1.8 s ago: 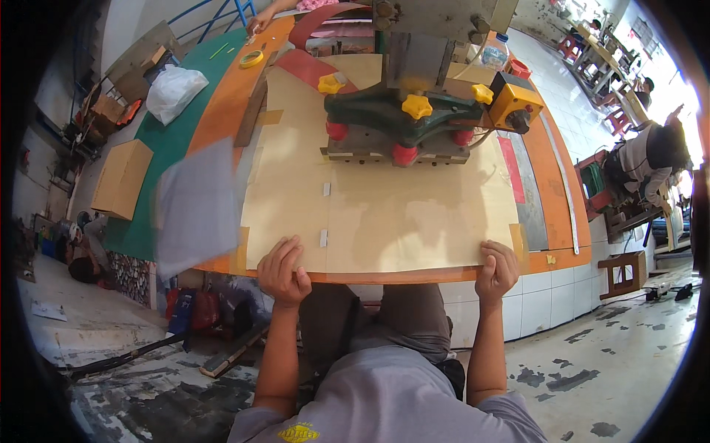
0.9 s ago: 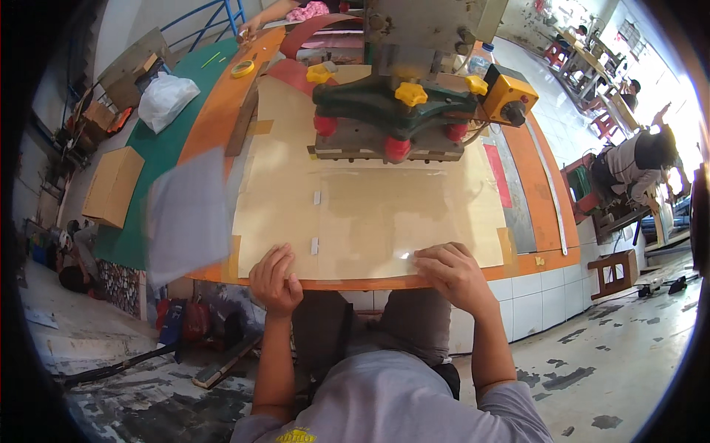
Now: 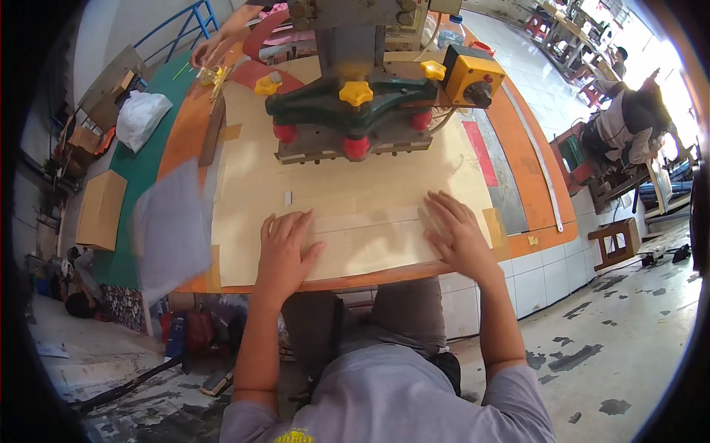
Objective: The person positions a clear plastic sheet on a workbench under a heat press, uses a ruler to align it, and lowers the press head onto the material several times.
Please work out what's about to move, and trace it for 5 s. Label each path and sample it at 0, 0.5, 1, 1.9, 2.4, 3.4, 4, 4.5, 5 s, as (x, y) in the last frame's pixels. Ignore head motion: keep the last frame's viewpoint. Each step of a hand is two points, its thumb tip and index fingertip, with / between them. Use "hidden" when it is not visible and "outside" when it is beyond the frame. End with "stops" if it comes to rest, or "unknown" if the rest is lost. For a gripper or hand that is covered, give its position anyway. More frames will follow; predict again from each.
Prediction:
clear plastic sheet: (372, 253) (377, 235) (375, 233) (376, 233) (375, 232) (432, 242) (420, 245) (411, 272) (403, 271)
long metal ruler: (538, 153) (538, 153) (538, 153) (538, 153) (538, 153) (538, 153) (548, 155) (451, 267) (432, 271)
left hand: (317, 240)/(311, 212) (302, 214)/(300, 201) (294, 211)/(291, 197) (289, 212)/(287, 197) (289, 213)/(287, 199) (391, 239)/(391, 233) (356, 232)/(364, 228) (345, 242)/(357, 232) (344, 248)/(351, 233)
right hand: (429, 235)/(429, 204) (443, 197)/(442, 186) (449, 192)/(451, 181) (450, 190)/(451, 183) (450, 190)/(450, 183) (515, 154)/(517, 149) (558, 218)/(558, 208) (534, 295)/(535, 296) (516, 294)/(517, 295)

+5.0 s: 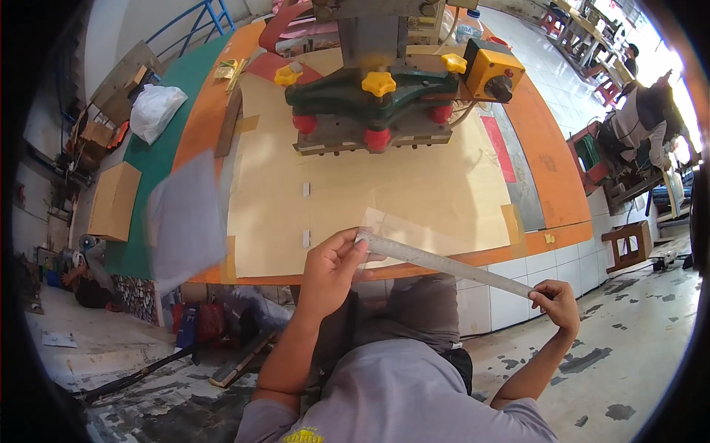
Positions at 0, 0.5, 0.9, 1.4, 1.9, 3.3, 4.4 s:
clear plastic sheet: (419, 266) (421, 267) (419, 267) (403, 232) (405, 245) (410, 231) (408, 231)
long metal ruler: (449, 266) (450, 265) (449, 265) (480, 244) (470, 258) (449, 304) (449, 301)
left hand: (362, 241)/(369, 226) (362, 239)/(369, 226) (361, 240)/(368, 227) (364, 211)/(369, 194) (340, 285)/(334, 283) (364, 303)/(371, 282) (364, 304)/(371, 283)
right hand: (530, 292)/(532, 293) (531, 293)/(532, 294) (530, 293)/(532, 294) (547, 293)/(548, 294) (542, 292)/(544, 293) (545, 304)/(548, 304) (546, 299)/(550, 299)

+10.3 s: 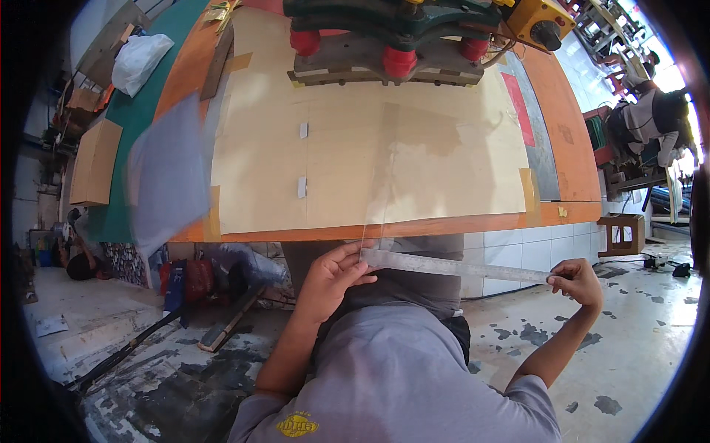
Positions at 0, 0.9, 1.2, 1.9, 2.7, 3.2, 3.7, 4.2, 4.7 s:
long metal ruler: (459, 268) (459, 268) (459, 268) (459, 269) (478, 246) (474, 247) stops

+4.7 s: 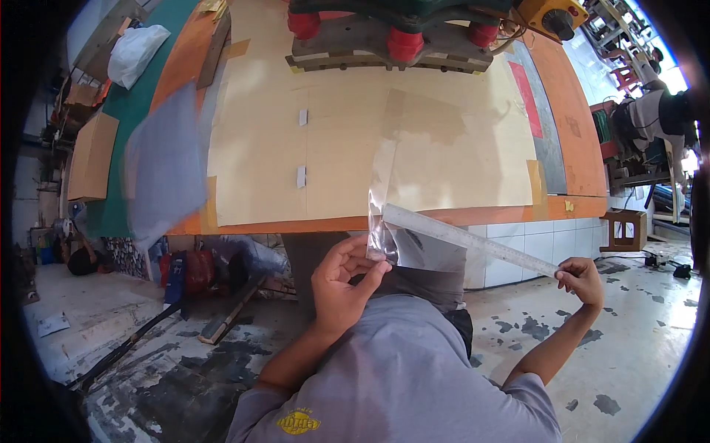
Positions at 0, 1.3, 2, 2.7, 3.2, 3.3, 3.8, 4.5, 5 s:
clear plastic sheet: (427, 181) (438, 177) (438, 176) (438, 177) (424, 179) (427, 179) (443, 206) (483, 264) hidden
long metal ruler: (475, 243) (452, 261) (446, 263) (448, 263) (603, 123) (587, 113) (569, 91) (579, 127) (579, 127)
left hand: (381, 263)/(368, 234) (361, 249)/(367, 233) (356, 244)/(367, 236) (358, 246)/(368, 237) (377, 244)/(380, 234) (375, 242)/(378, 233) (365, 252)/(373, 233) (357, 259)/(362, 235) (183, 200)/(180, 183)
right hand: (557, 273)/(558, 272) (541, 280)/(542, 279) (534, 284)/(532, 280) (539, 281)/(538, 278) (603, 194)/(601, 190) (594, 165)/(596, 162) (570, 129)/(578, 119) (557, 276)/(558, 271) (493, 271)/(491, 268)

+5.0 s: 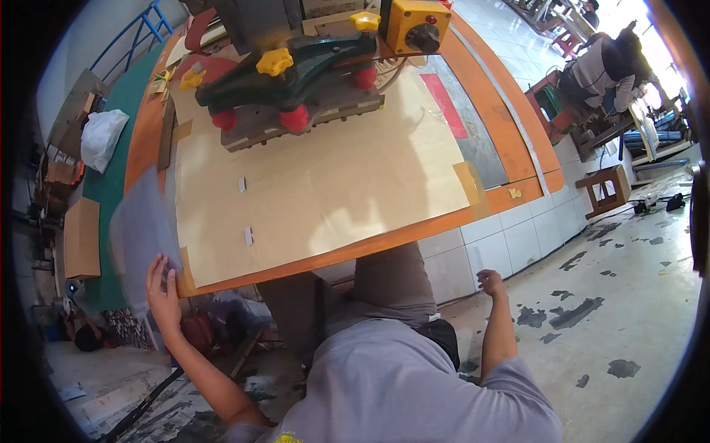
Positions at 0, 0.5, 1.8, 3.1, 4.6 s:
clear plastic sheet: (145, 238) (147, 238) (324, 203) stops
left hand: (169, 268)/(164, 255) (171, 262)/(163, 250) (294, 250)/(275, 222) (271, 243)/(261, 211) (271, 242)/(260, 209)
right hand: (479, 275)/(476, 273) (474, 271)/(478, 265) (371, 185)/(360, 153) (403, 179)/(396, 153) (403, 180)/(395, 152)

